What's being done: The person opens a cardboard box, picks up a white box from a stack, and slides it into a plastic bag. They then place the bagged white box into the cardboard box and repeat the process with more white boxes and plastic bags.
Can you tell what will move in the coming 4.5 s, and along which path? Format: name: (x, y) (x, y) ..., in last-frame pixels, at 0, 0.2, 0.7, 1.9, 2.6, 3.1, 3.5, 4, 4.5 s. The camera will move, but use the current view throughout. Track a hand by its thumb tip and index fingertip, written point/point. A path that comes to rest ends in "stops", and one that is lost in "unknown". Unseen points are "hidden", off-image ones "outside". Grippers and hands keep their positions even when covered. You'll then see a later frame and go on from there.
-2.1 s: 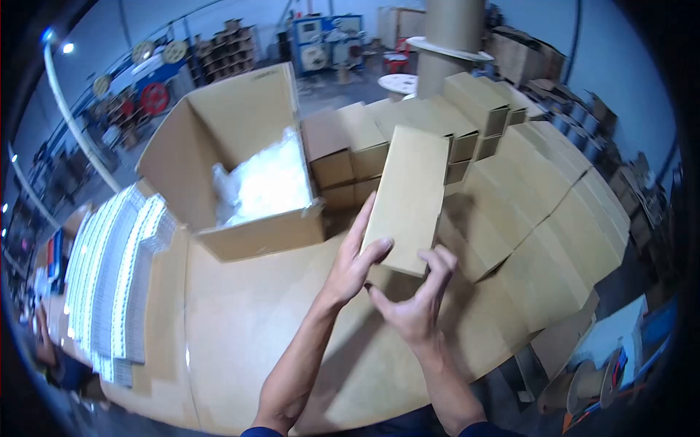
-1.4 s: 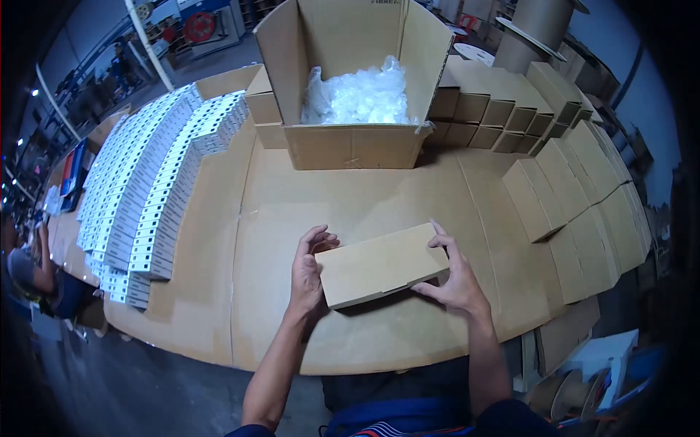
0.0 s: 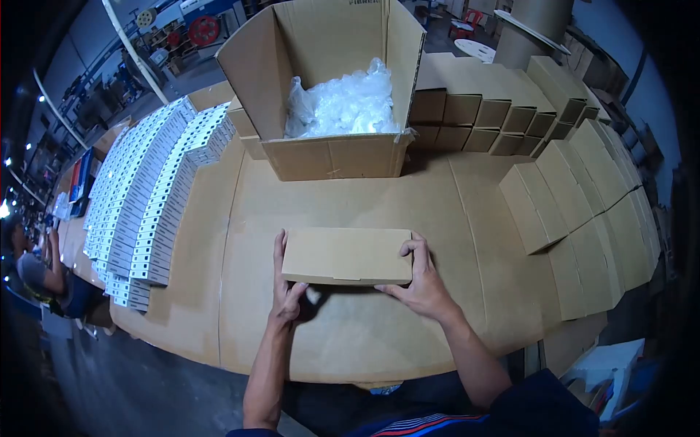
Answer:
small brown cardboard box: (347, 258) (348, 263) (349, 260) (364, 184) (366, 175) stops
small white box with logo: hidden hidden hidden hidden hidden hidden (190, 166) (194, 146) (361, 47)
left hand: (310, 284)/(280, 232) (308, 283)/(280, 231) (308, 285)/(281, 232) (311, 179)/(305, 164) (284, 191)/(267, 171) (196, 164)/(189, 147) (194, 169)/(193, 159) (201, 174)/(190, 164) (304, 87)/(296, 76)
right hand: (385, 287)/(404, 253) (404, 248)/(414, 229) (401, 232)/(418, 223) (427, 165)/(429, 150) (426, 160)/(442, 140) (219, 186)/(210, 166) (233, 147)/(219, 115) (195, 151)/(195, 137) (353, 68)/(345, 57)

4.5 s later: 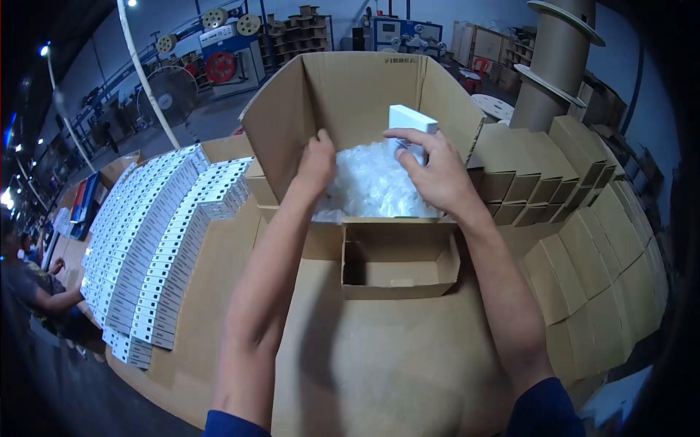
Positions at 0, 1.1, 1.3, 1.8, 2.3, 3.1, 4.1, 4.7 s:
small white box with logo: (412, 128) (454, 399) (446, 407) (438, 387) (470, 393) (426, 409) (423, 399) (402, 385)
clear plastic bag: hidden (409, 401) (401, 418) (401, 407) (408, 418) (414, 422) (408, 422) (400, 420)
left hand: (332, 157)/(324, 143) (390, 418)/(392, 408) (380, 425)/(385, 418) (408, 418)/(396, 398) (417, 425)/(403, 407) (420, 428)/(407, 402) (415, 422)/(405, 397) (371, 404)/(385, 390)
right hand: (403, 153)/(392, 137) (434, 421)/(428, 418) (425, 429)/(414, 428) (420, 410)/(420, 407) (472, 400)/(508, 384) (444, 411)/(435, 411) (444, 393)/(440, 389) (432, 405)/(432, 391)

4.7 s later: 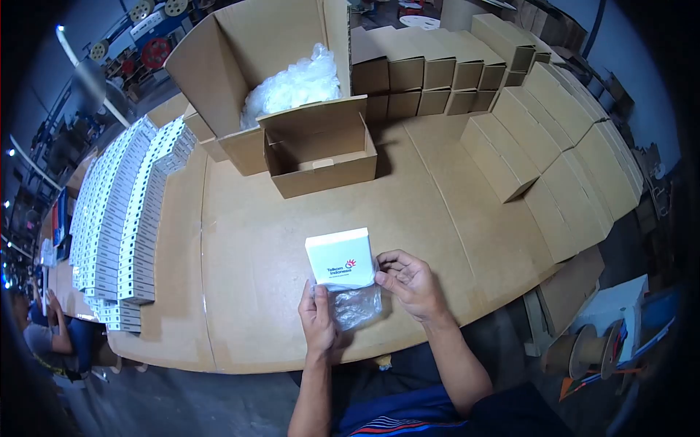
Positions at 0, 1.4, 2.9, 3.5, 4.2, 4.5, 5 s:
small white box with logo: (341, 260) (353, 284) (353, 299) (338, 188) (373, 143) (371, 150) (362, 147)
clear plastic bag: (350, 300) (350, 283) (347, 300) (333, 184) (371, 141) (369, 148) (362, 147)
left hand: (316, 286)/(329, 271) (308, 283)/(312, 258) (303, 301)/(312, 295) (300, 253)/(275, 220) (308, 202)/(279, 169) (310, 204)/(279, 169) (220, 211)/(196, 181)
right hand: (377, 277)/(374, 262) (386, 264)/(380, 260) (357, 316)/(356, 295) (344, 197)/(354, 188) (362, 141)/(367, 133) (364, 146)/(368, 145) (312, 150)/(318, 122)

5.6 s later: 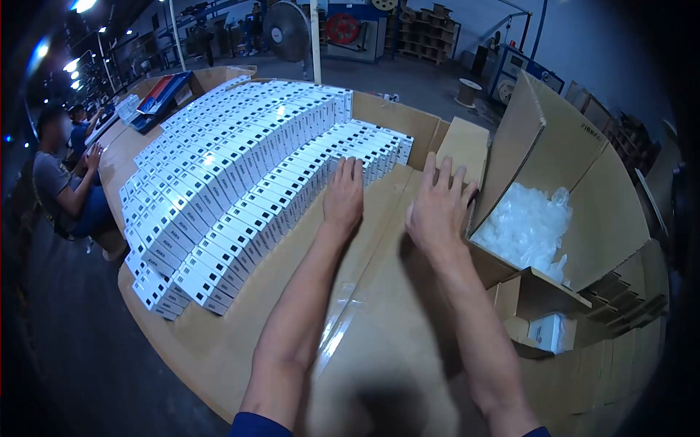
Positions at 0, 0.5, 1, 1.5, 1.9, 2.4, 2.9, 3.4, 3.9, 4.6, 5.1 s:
small white box with logo: (349, 170) (359, 178) (549, 260) (589, 201) (573, 205) (578, 211) (611, 218) (589, 372) outside outside outside
clear plastic bag: hidden hidden hidden hidden (537, 212) (546, 205) (589, 189) (574, 376) outside outside outside
left hand: (356, 185)/(358, 161) (350, 192)/(349, 178) (524, 317)/(546, 285) (492, 254)/(485, 241) (544, 196)/(527, 200) (532, 185)/(522, 179) (581, 194)/(562, 197) (575, 384)/(565, 388) outside outside outside
right hand: (421, 204)/(436, 158) (419, 214)/(431, 157) (541, 268)/(526, 267) (581, 220)/(573, 205) (556, 232)/(560, 214) (571, 211)/(564, 217) (610, 216)/(593, 215) (567, 397)/(566, 388) outside outside outside

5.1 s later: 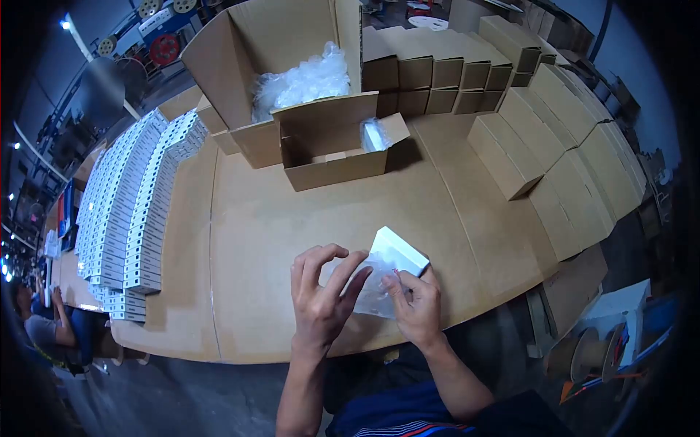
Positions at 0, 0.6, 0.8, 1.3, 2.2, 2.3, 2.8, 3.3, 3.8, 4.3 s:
small white box with logo: (398, 256) (398, 274) (407, 260) (417, 227) (362, 270) (349, 274) (350, 273) (342, 280) (348, 290) (360, 288)
clear plastic bag: (370, 286) (360, 295) (357, 281) (358, 289) (358, 304) (359, 306) (358, 302) (352, 301) (346, 291) (357, 290)
left hand: (362, 272)/(356, 258) (316, 251)/(304, 234) (355, 301)/(327, 258) (368, 310)/(347, 281) (366, 310)/(349, 282) (368, 309)/(350, 281) (370, 309)/(348, 279) (316, 295)/(333, 281) (311, 294)/(310, 257) (346, 293)/(348, 276)
right hand: (383, 279)/(389, 281) (385, 303)/(392, 295) (389, 289)/(396, 286) (435, 237)/(450, 200) (372, 259)/(380, 242) (362, 264)/(367, 245) (357, 251)/(362, 235) (378, 279)/(377, 267) (380, 287)/(380, 274) (372, 297)/(370, 283)

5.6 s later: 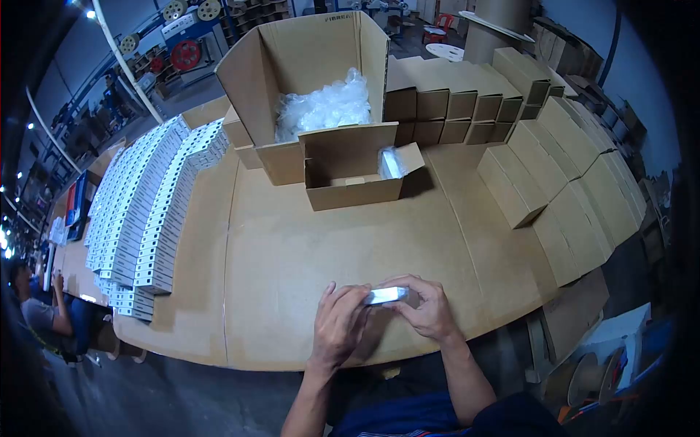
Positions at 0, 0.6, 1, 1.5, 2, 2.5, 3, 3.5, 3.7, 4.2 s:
small white box with logo: (383, 296) (359, 285) (385, 156) (384, 163) (383, 168) stops
clear plastic bag: (382, 297) (355, 286) (383, 152) (384, 161) (382, 167) stops
small white box with logo: hidden hidden hidden hidden hidden hidden (196, 159) (188, 159) (219, 160) (327, 66)
left hand: (367, 309)/(365, 291) (351, 291)/(330, 280) (321, 223)/(311, 189) (324, 220)/(312, 184) (314, 222)/(301, 184) (207, 168)/(196, 153) (199, 159)/(198, 151) (196, 179)/(187, 171) (230, 185)/(218, 177) (298, 104)/(294, 97)
right hand: (388, 307)/(386, 288) (382, 290)/(377, 279) (394, 172)/(399, 161) (385, 168)/(388, 162) (379, 180)/(387, 170) (224, 176)/(212, 154) (231, 156)/(214, 137) (208, 165)/(201, 135) (219, 168)/(212, 155) (320, 82)/(314, 76)

